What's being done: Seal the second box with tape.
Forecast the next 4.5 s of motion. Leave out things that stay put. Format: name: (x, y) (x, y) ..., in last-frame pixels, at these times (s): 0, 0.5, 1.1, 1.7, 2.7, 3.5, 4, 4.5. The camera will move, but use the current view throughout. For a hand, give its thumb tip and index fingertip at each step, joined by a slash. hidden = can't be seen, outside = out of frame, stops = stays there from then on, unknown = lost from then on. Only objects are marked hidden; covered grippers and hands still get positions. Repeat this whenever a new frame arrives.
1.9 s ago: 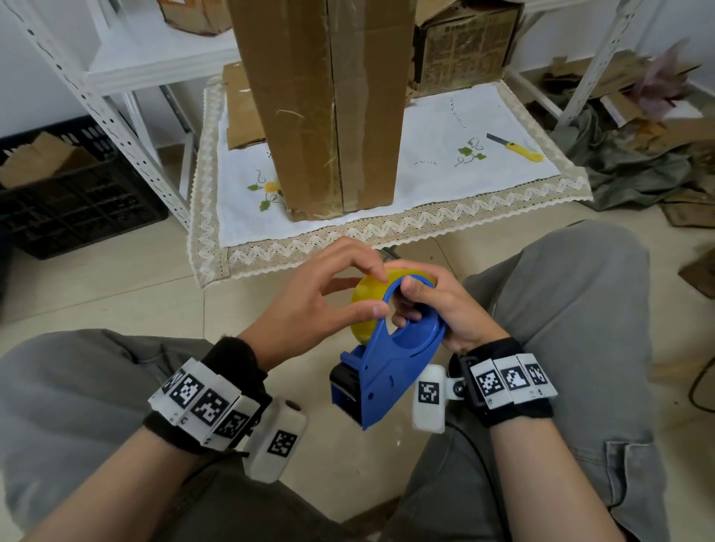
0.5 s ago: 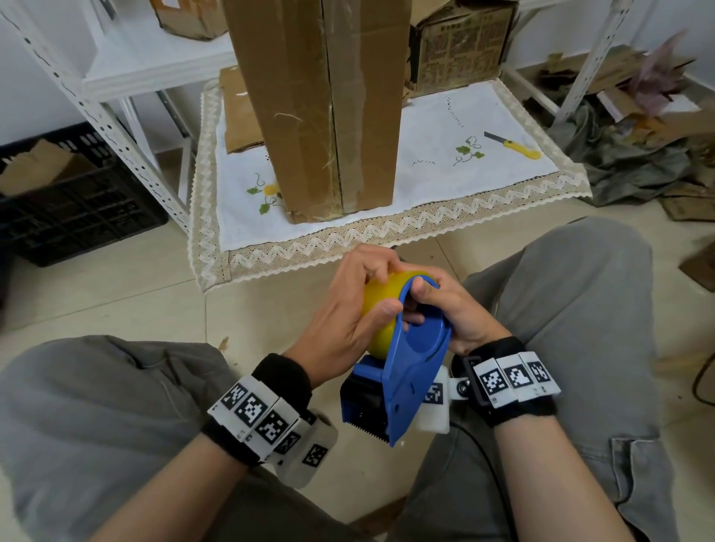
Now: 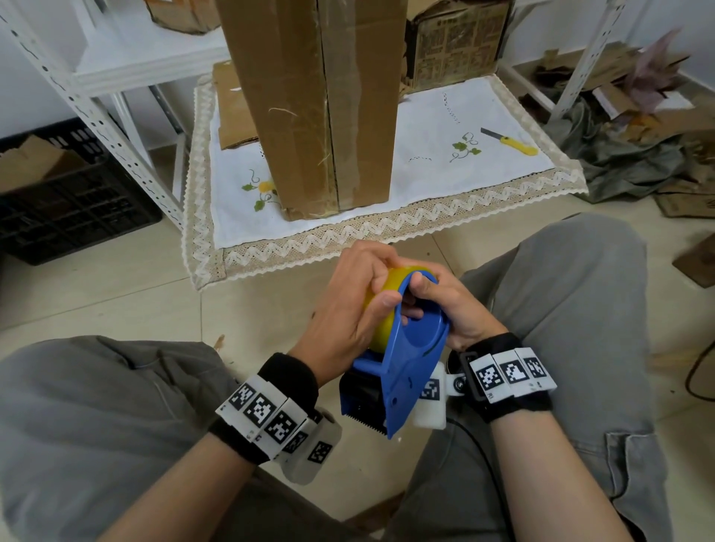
blue tape dispenser with yellow tape roll: (398, 344) (396, 343) (387, 346) (401, 282) (397, 255) (391, 250) (394, 252) (392, 241)
left hand: (395, 273)/(382, 284) (395, 280)/(398, 266) (373, 286)/(372, 284) (362, 220)/(366, 221) (385, 214)/(377, 218) (349, 202)/(350, 211) (380, 232)/(370, 223) (373, 212)/(366, 212)
right hand: (408, 270)/(380, 280) (407, 270)/(369, 269) (388, 281)/(364, 276) (400, 208)/(371, 214) (393, 218)/(385, 198) (395, 212)/(387, 186) (398, 214)/(389, 186) (401, 209)/(395, 176)

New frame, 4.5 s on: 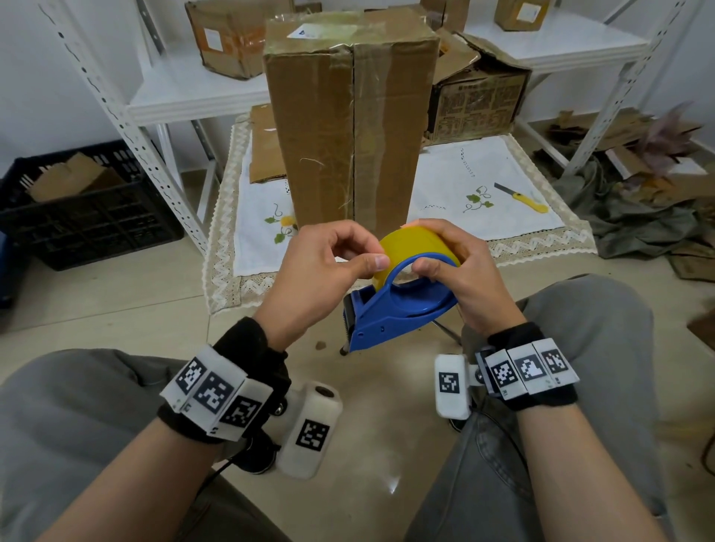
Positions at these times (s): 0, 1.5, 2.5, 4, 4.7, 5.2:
blue tape dispenser with yellow tape roll: (403, 287) (413, 273) (410, 266) (383, 294) (390, 311) (391, 315)
left hand: (387, 258)/(381, 258) (361, 249)/(381, 265) (370, 244)/(378, 238) (364, 249)/(357, 260) (370, 348)/(386, 278) (369, 272)/(392, 247)
right hand: (414, 258)/(411, 226) (453, 236)/(433, 205) (430, 255)/(431, 203) (400, 282)/(397, 253) (409, 293)/(379, 259) (409, 298)/(382, 259)

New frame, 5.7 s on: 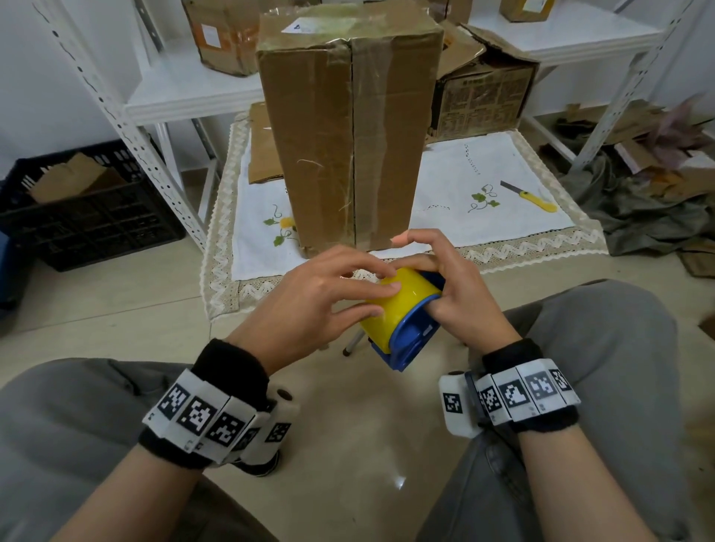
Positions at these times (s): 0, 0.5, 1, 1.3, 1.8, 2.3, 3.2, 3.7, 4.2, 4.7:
blue tape dispenser with yellow tape roll: (402, 315) (408, 312) (409, 311) (413, 305) (416, 302) (413, 315) stops
left hand: (382, 307)/(397, 283) (389, 304)/(403, 283) (386, 306)/(393, 285) (389, 315)/(403, 273) (391, 310)/(395, 275) (383, 334)/(420, 273) (394, 347)/(411, 278) (390, 351)/(405, 270) (394, 346)/(395, 287) (393, 342)/(408, 265)
right hand: (416, 295)/(403, 239) (422, 292)/(415, 236) (428, 293)/(417, 235) (433, 291)/(423, 229) (436, 290)/(426, 229) (427, 296)/(418, 234) (431, 301)/(417, 238) (427, 301)/(413, 240) (429, 300)/(419, 240) (422, 293)/(423, 236)

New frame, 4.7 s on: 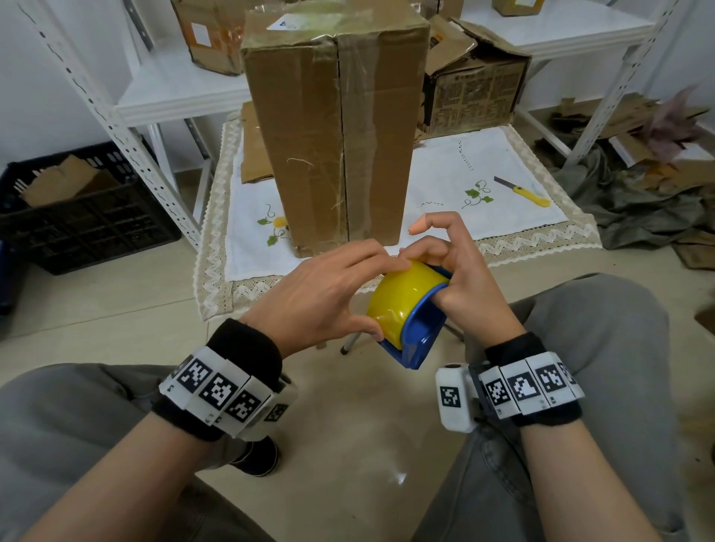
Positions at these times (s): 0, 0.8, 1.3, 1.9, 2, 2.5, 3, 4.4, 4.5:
blue tape dispenser with yellow tape roll: (409, 312) (407, 313) (407, 317) (406, 314) (406, 314) (405, 315) (406, 322) stops
left hand: (387, 341)/(401, 263) (391, 344)/(402, 273) (389, 347)/(395, 282) (389, 346)/(402, 271) (390, 345)/(398, 271) (384, 354)/(388, 286) (389, 285)/(390, 282) (381, 289)/(381, 290) (378, 290)/(377, 294)
right hand: (416, 290)/(415, 233) (421, 295)/(413, 237) (420, 300)/(410, 242) (413, 292)/(413, 238) (415, 293)/(414, 238) (424, 297)/(410, 243) (427, 304)/(402, 250) (424, 303)/(396, 253) (422, 303)/(396, 253)

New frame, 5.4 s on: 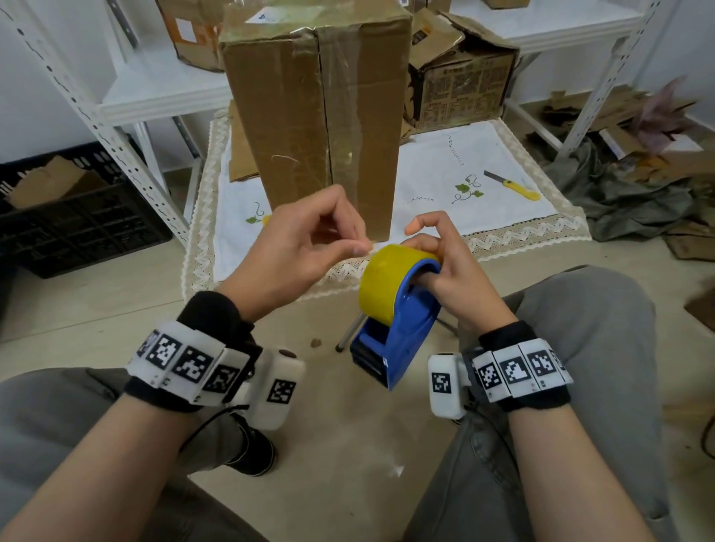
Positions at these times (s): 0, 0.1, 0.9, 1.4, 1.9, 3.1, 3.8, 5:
blue tape dispenser with yellow tape roll: (397, 313) (398, 316) (393, 320) (398, 303) (394, 305) (392, 317) (396, 316) (394, 345)
left hand: (367, 250)/(350, 242) (366, 260)/(359, 224) (380, 247)/(382, 247) (357, 213)/(357, 223) (361, 260)/(344, 226) (364, 247)/(342, 233) (372, 238)/(350, 239) (341, 239)/(317, 245)
right hand: (410, 280)/(407, 235) (409, 279)/(406, 235) (399, 280)/(399, 247) (402, 281)/(394, 260) (394, 288)/(374, 263) (388, 288)/(377, 271) (391, 293)/(373, 265) (381, 305)/(377, 293)

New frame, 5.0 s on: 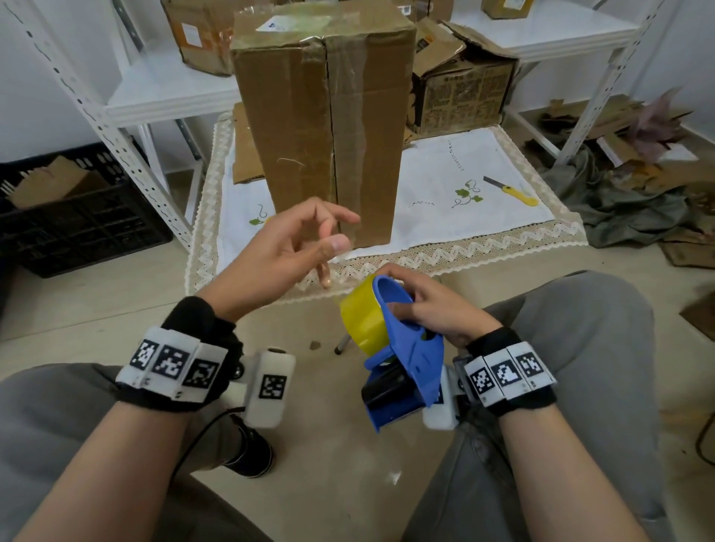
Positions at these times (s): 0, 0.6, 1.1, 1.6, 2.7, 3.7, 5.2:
blue tape dispenser with yellow tape roll: (394, 345) (392, 337) (390, 332) (392, 312) (390, 301) (398, 284) (403, 277)
left hand: (345, 241)/(322, 246) (354, 299)/(335, 291) (356, 293)/(361, 276) (369, 283)/(351, 272) (354, 229)/(342, 227) (349, 235)/(343, 221) (363, 282)/(355, 281)
right hand: (382, 307)/(378, 294) (382, 300)/(383, 287) (378, 293)/(383, 279) (387, 285)/(391, 268) (386, 261)/(371, 277) (408, 260)/(401, 241) (418, 246)/(416, 246)

